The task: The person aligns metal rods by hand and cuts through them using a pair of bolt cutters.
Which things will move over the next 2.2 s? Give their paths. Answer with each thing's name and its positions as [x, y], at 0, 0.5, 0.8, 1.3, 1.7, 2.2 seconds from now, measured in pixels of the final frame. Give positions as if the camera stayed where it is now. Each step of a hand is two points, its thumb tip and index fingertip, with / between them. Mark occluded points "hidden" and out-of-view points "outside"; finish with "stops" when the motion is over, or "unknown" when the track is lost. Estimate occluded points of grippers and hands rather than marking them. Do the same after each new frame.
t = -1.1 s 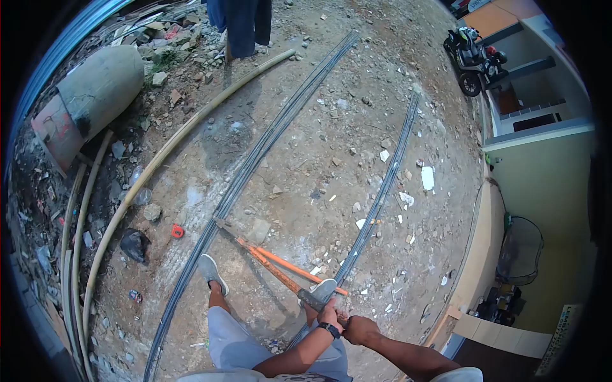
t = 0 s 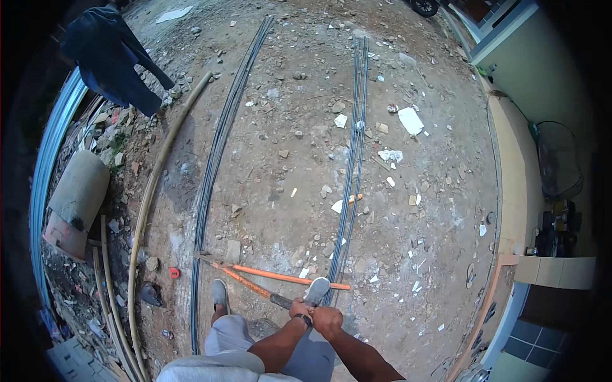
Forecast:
orange-handled bolt cutters: [260, 280] [274, 275] [270, 278] [272, 277] [279, 276] [261, 283]
left hand: [303, 298]/[302, 302] [318, 299]/[321, 301] [320, 297]/[323, 299] [319, 289]/[321, 293] [318, 290]/[318, 296] [270, 303]/[265, 300]
right hand: [316, 315]/[320, 316] [331, 310]/[336, 309] [333, 308]/[338, 306] [337, 299]/[339, 295] [338, 303]/[341, 300] [327, 323]/[336, 315]

